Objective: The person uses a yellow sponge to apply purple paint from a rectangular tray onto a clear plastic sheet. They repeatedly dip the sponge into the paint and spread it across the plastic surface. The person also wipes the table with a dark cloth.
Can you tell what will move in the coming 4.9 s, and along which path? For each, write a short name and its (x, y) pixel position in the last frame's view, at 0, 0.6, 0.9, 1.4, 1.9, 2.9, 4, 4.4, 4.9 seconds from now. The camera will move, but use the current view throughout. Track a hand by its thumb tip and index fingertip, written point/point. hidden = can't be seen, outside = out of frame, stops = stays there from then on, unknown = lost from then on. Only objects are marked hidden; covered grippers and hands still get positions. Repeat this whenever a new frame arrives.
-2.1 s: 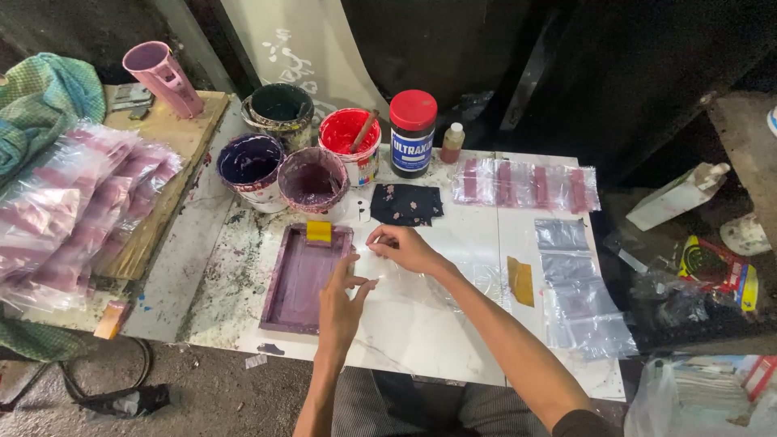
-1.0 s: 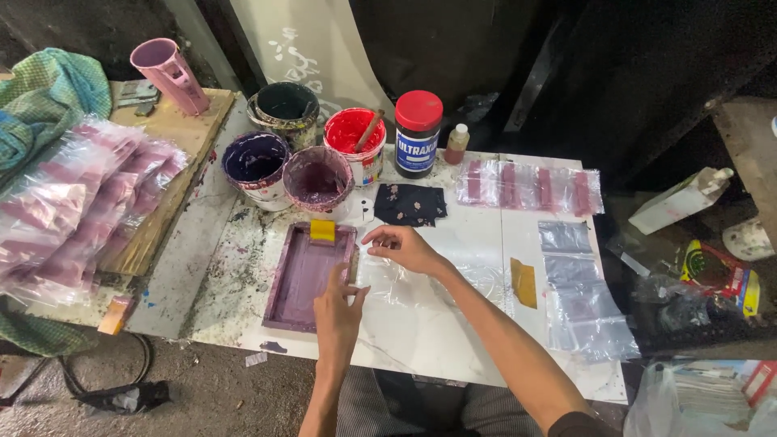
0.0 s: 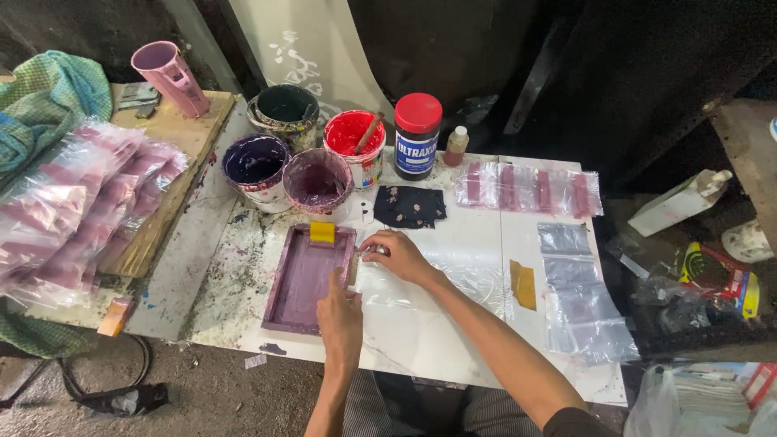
left hand: (360, 300)/(341, 270) (346, 299)/(337, 272) (361, 292)/(354, 272) (375, 303)/(369, 288) (396, 289)/(395, 263) (363, 303)/(374, 255) (389, 270)/(398, 249) (395, 268)/(396, 267) (386, 270)/(384, 252)
right hand: (363, 259)/(361, 253) (363, 255)/(360, 250) (385, 232)/(379, 231) (426, 285)/(420, 270) (410, 299)/(410, 270) (465, 297)/(478, 267) (498, 277)/(495, 271) stops

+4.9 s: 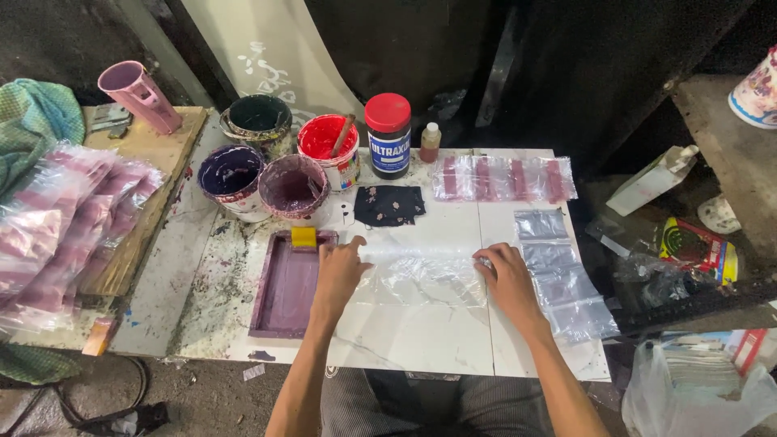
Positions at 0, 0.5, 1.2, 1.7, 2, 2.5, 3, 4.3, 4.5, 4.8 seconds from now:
purple rectangular tray frame: (294, 284) (294, 284) (294, 284) (294, 284) (294, 284) (294, 284) (294, 284) (299, 283) (299, 282) (315, 283)
left hand: (369, 267)/(366, 249) (361, 253)/(353, 228) (359, 261)/(351, 231) (356, 264)/(354, 235) (347, 269)/(350, 238) (388, 277)/(384, 250) (376, 281)/(373, 255) (264, 276)/(265, 276) (261, 275)/(268, 276) (273, 276)/(285, 282)
right hand: (476, 267)/(475, 260) (477, 266)/(475, 260) (477, 266)/(475, 260) (477, 266)/(475, 260) (477, 266)/(475, 260) (442, 279)/(437, 260) (436, 291)/(436, 264) (325, 304)/(331, 283) (325, 306)/(331, 280) (340, 310)/(345, 279)

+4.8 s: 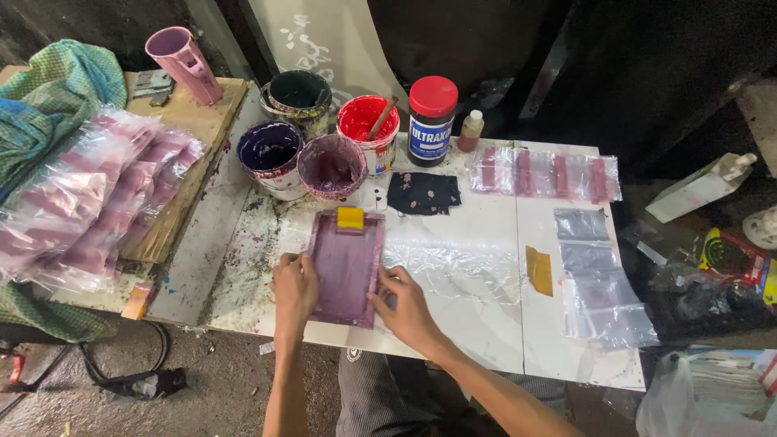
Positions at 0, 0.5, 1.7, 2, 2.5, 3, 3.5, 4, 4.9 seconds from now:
purple rectangular tray frame: (345, 268) (384, 267) stops
yellow sponge squeegee: (350, 218) (391, 219) (394, 222) (394, 222) (394, 222) (389, 222) (387, 233) (380, 287) (380, 282)
left hand: (304, 258)/(314, 264) (347, 254)/(357, 262) (344, 257)/(347, 253) (378, 299)/(350, 255) (384, 327)/(355, 254) (378, 334)/(358, 258) (381, 331)/(361, 243) (380, 330)/(362, 259) (378, 330)/(361, 263)
right hand: (369, 297)/(376, 266) (411, 297)/(418, 268) (437, 278)/(434, 264) (469, 258)/(459, 246) (417, 232)/(413, 219) (393, 220)/(390, 215) (388, 235)/(386, 235) (383, 304)/(385, 303) (387, 289)/(384, 291)

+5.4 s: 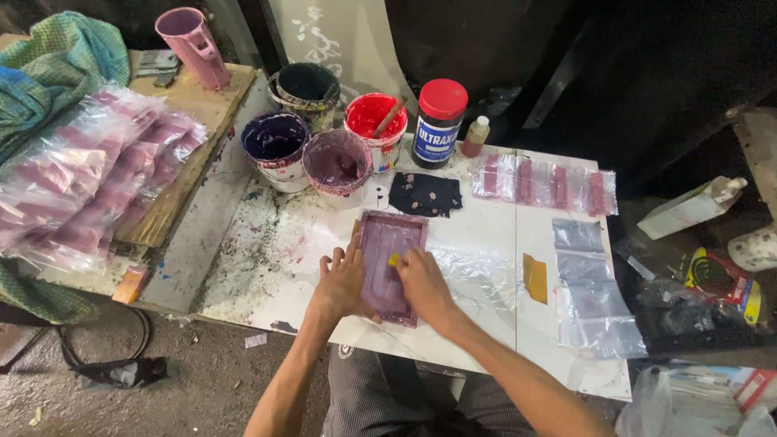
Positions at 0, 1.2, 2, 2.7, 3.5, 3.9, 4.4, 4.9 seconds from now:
yellow sponge squeegee: (396, 261) (377, 305) (386, 252) (382, 280) (377, 303) (394, 249) (399, 234) (379, 286)
left hand: (379, 327)/(362, 258) (370, 326)/(359, 242) (367, 325)/(363, 255) (367, 325)/(361, 247) (368, 328)/(362, 256) (369, 326)/(363, 256) (366, 323)/(363, 257) (366, 323)/(360, 244)
right hand: (400, 273)/(399, 271) (386, 316)/(378, 302) (389, 256)/(388, 256) (393, 293)/(385, 287) (385, 307)/(376, 306) (395, 258)/(393, 256) (404, 237)/(404, 236) (389, 304)/(381, 293)

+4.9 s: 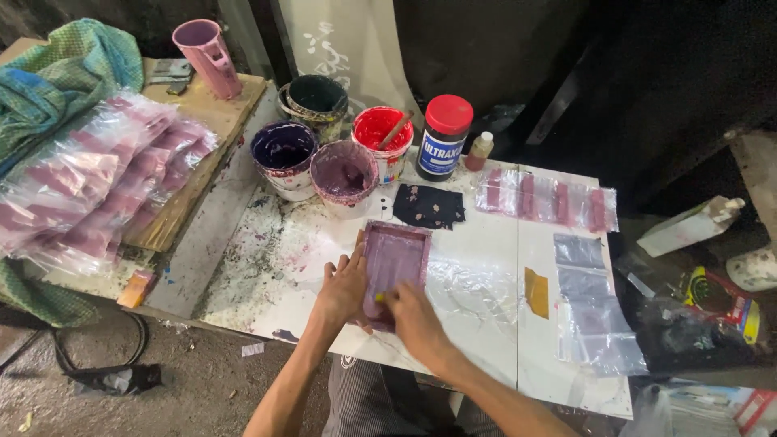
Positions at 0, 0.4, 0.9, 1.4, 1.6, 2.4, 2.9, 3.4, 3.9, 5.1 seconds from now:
yellow sponge squeegee: (381, 297) (390, 270) (393, 248) (375, 312) (395, 253) (400, 231) stops
left hand: (368, 334)/(363, 255) (365, 334)/(367, 267) (367, 334)/(367, 264) (367, 335)/(363, 256) (361, 332)/(365, 264) (371, 329)/(364, 260) (362, 274)/(355, 266) stops
right hand: (390, 315)/(383, 304) (390, 285)/(386, 281) (398, 253)/(397, 252) (375, 323)/(384, 322) (399, 260)/(391, 263) (418, 235)/(410, 231) (431, 295)/(429, 278) stops

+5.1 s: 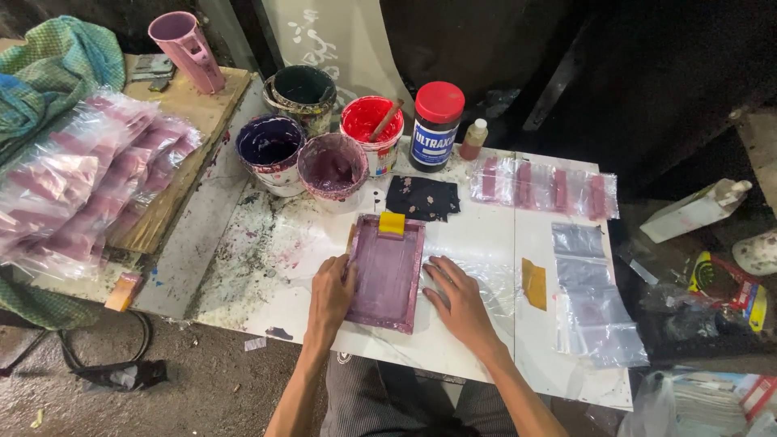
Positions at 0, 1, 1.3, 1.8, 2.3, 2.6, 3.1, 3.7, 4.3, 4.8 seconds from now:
purple rectangular tray frame: (385, 272) (385, 272) (384, 272) (384, 271) (406, 259) (450, 265) (469, 274) (433, 277) (424, 277) (422, 278)
yellow sponge squeegee: (391, 223) (391, 223) (391, 223) (391, 223) (414, 205) (458, 210) (479, 220) (441, 226) (431, 228) (431, 228)
left hand: (353, 266)/(349, 259) (352, 267)/(349, 260) (352, 266)/(349, 260) (351, 264)/(348, 260) (372, 256)/(370, 248) (416, 268)/(413, 250) (421, 269)/(424, 257) (347, 290)/(369, 265) (365, 281)/(367, 261) (355, 283)/(368, 258)
right hand: (425, 290)/(423, 267) (425, 290)/(423, 267) (426, 290)/(423, 267) (425, 290)/(423, 267) (450, 285)/(445, 268) (481, 288)/(486, 276) (501, 293)/(511, 281) (464, 292)/(471, 280) (455, 292)/(462, 280) (452, 292)/(460, 279)

